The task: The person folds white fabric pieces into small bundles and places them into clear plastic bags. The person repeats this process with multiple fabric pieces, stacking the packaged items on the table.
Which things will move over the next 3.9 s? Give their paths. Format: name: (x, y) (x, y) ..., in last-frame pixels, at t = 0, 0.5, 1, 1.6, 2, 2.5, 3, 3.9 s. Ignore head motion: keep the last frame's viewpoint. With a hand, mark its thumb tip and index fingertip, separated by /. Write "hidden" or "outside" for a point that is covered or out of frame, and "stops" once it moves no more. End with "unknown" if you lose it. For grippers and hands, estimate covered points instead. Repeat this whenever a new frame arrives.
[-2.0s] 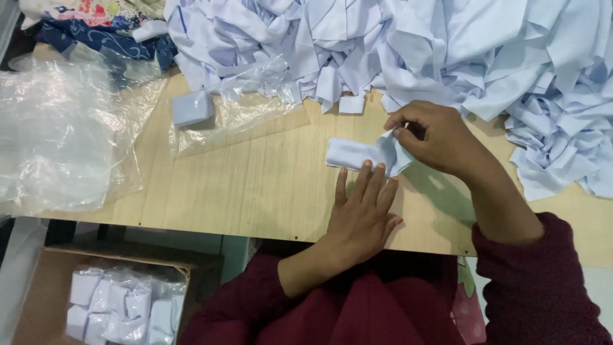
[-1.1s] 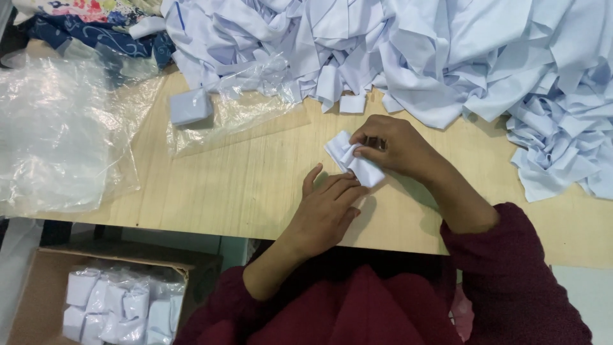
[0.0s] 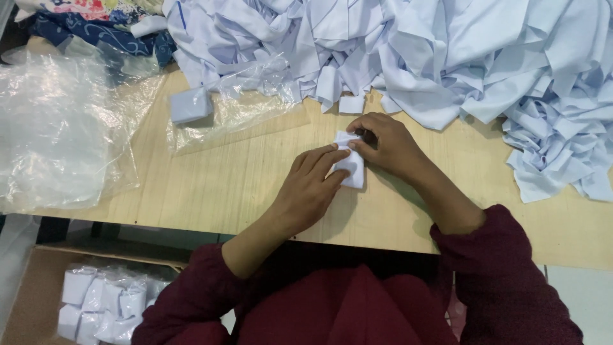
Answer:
folded white fabric bundle: (349, 160) (353, 146) (352, 146) (352, 114) (347, 114) (333, 119) (327, 117) (347, 124)
left hand: (337, 183)/(344, 174) (344, 139)/(347, 136) (342, 115)/(341, 115) (353, 121)/(356, 108) (334, 108)/(341, 100) (325, 99)/(332, 92) (326, 100)/(328, 86) (350, 115)/(349, 97)
right hand: (352, 144)/(351, 132) (363, 120)/(359, 125) (355, 148)/(356, 137) (359, 120)/(369, 102) (351, 130)/(354, 126) (337, 145)/(334, 141) (333, 145)/(334, 144) (357, 117)/(359, 113)

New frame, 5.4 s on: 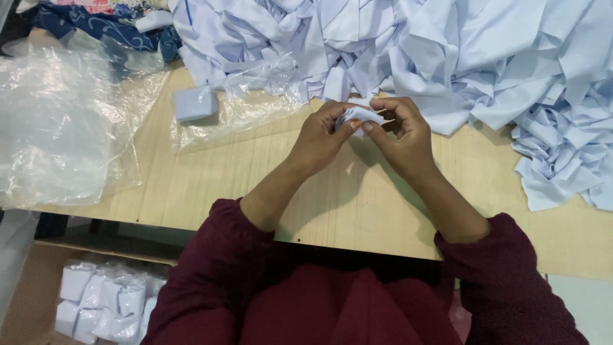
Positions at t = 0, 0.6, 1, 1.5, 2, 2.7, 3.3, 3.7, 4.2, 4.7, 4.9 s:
folded white fabric bundle: (359, 119) (370, 113) (402, 90) (387, 118) (381, 115) (359, 122) (347, 142) (347, 132) (341, 140) (328, 147) (328, 148)
folded white fabric bundle: (195, 103) (195, 103) (212, 102) (239, 107) (253, 110) (276, 124) (269, 127) (269, 127) (269, 127) (265, 133) (265, 134)
clear plastic bag: (240, 103) (240, 103) (254, 113) (281, 121) (291, 128) (311, 137) (306, 142) (305, 141) (301, 142) (298, 148) (298, 148)
left hand: (359, 120)/(365, 109) (344, 101)/(338, 86) (312, 120)/(304, 106) (346, 133)/(341, 134) (338, 131)/(333, 135) (371, 151)/(369, 143) (341, 185)/(324, 145) (349, 191)/(338, 150) (349, 192)/(337, 147) (348, 192)/(331, 152) (348, 192)/(329, 149)
right hand: (366, 123)/(374, 103) (384, 112)/(384, 105) (420, 89)/(421, 83) (396, 113)/(396, 107) (390, 112)/(391, 107) (370, 125)/(375, 118) (357, 138)/(362, 129) (363, 127)/(365, 122) (353, 137)/(352, 129) (351, 145)/(349, 144) (349, 147)/(348, 145)

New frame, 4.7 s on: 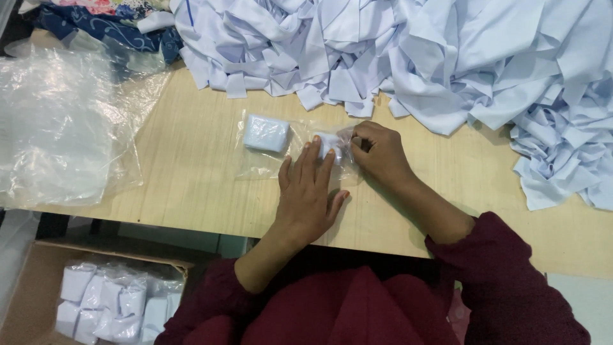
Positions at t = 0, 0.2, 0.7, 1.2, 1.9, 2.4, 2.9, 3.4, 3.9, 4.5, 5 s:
folded white fabric bundle: (329, 148) (328, 149) (333, 139) (360, 130) (369, 140) (365, 151) (362, 153) (356, 159) (352, 160) (346, 158) (335, 153)
folded white fabric bundle: (266, 133) (266, 134) (274, 120) (291, 125) (310, 156) (305, 161) (305, 158) (307, 151) (297, 144) (303, 123) (302, 113)
clear plastic bag: (299, 149) (298, 149) (306, 137) (330, 136) (338, 160) (333, 166) (332, 163) (329, 158) (326, 150) (324, 140) (312, 136)
left hand: (348, 192)/(331, 152) (349, 192)/(329, 150) (307, 152)/(315, 141) (328, 140)/(333, 137) (363, 121)/(358, 126) (355, 127)/(358, 127) (353, 114)/(361, 109) (358, 111)/(365, 104) (314, 182)/(311, 173) (313, 173)/(317, 154) (349, 199)/(350, 161)
right hand: (351, 145)/(349, 145) (349, 148)/(348, 146) (351, 144)/(354, 144) (385, 129)/(388, 131) (383, 139)/(379, 137) (380, 151)/(375, 148) (373, 148)/(380, 152) (377, 156)/(377, 166) (371, 161)/(371, 164) (365, 160)/(367, 161) (364, 156)/(358, 160)

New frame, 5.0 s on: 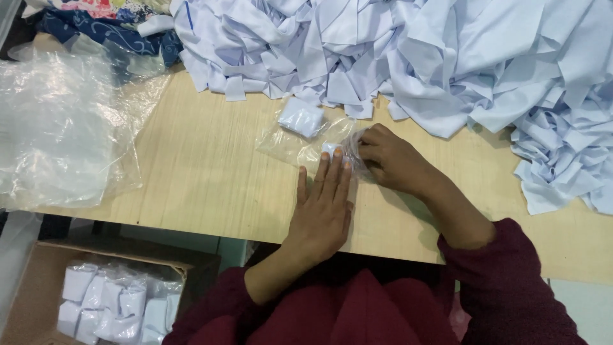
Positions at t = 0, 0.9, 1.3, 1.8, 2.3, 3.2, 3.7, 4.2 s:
folded white fabric bundle: (334, 156) (309, 157) (299, 154) (290, 153) (279, 153) (275, 152) (277, 154) (280, 155)
folded white fabric bundle: (301, 117) (286, 122) (284, 120) (280, 121) (272, 122) (278, 123) stops
clear plastic bag: (311, 140) (299, 139) (293, 139) (287, 137) (282, 138) (282, 143) stops
left hand: (348, 203)/(349, 165) (349, 203)/(339, 161) (349, 203)/(334, 159) (347, 202)/(328, 157) (337, 196)/(319, 155) (281, 167)/(272, 138) (283, 173)/(277, 143) (286, 175)/(278, 142)
right hand: (364, 159)/(358, 164) (343, 160)/(348, 167) (348, 167)/(343, 170) (332, 158)/(337, 164) (327, 156)/(331, 162) (315, 158)/(315, 161) (314, 158)/(317, 161) (316, 161)/(313, 164)

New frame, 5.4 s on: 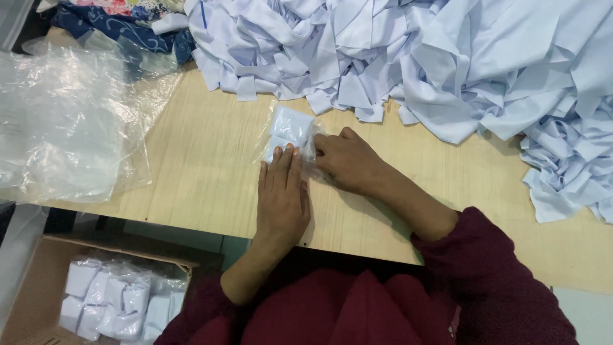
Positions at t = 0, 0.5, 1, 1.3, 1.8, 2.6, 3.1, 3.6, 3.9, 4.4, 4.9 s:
folded white fabric bundle: (284, 151) (282, 148) (288, 140) (287, 127) (302, 114) stops
folded white fabric bundle: (292, 125) (290, 121) (289, 114) (286, 103) (289, 97) (295, 87) stops
clear plastic bag: (295, 143) (308, 141) (329, 129) (338, 109) (377, 92) stops
wide white fabric piece: hidden hidden hidden hidden (528, 12) outside (594, 82) (480, 128) (470, 93) (419, 171) (425, 191)
left hand: (302, 184)/(298, 152) (295, 183)/(295, 148) (312, 171)/(305, 139) (311, 148)/(301, 125) (325, 99)/(329, 86) outside outside (475, 113)/(488, 92) (359, 95)/(387, 47) (339, 177)/(339, 165) (341, 184)/(336, 170)
right hand: (322, 168)/(323, 170) (344, 154)/(346, 161) (364, 111)/(358, 102) (372, 103)/(377, 84) (428, 69)/(426, 60) outside (466, 131)/(475, 119) (399, 161)/(404, 120) (486, 136)/(510, 131) (467, 181)/(466, 163) (479, 167)/(480, 165)

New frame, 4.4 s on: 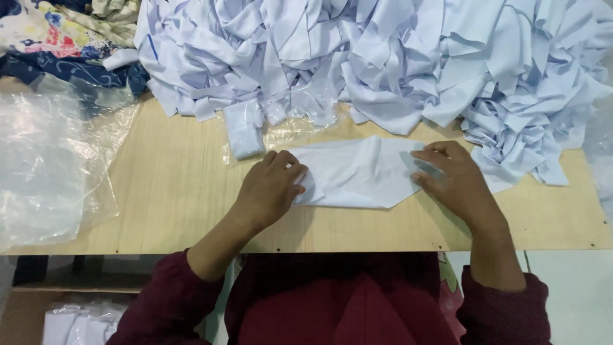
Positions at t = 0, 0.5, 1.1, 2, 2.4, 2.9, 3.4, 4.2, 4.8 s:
wide white fabric piece: (358, 172) (362, 190) (356, 188) (356, 188) (356, 188) (356, 188) (356, 188) (340, 197) (330, 199)
tapered white fabric piece: hidden hidden (387, 98) (380, 169) (379, 159) (365, 171) (370, 171) (376, 170) (338, 169)
left hand: (300, 188)/(300, 177) (302, 195)/(297, 181) (333, 156)/(334, 137) (353, 178)/(350, 168) (330, 161)/(311, 151) (307, 162)/(301, 145) (295, 160)/(299, 134) (292, 147)/(291, 133) (303, 155)/(299, 158)
right hand: (418, 173)/(415, 157) (427, 159)/(429, 157) (415, 101)/(418, 102) (433, 175)/(431, 143) (442, 161)/(441, 145) (431, 176)/(436, 164) (466, 178)/(473, 166) (480, 173)/(486, 168) (357, 122)/(357, 108)

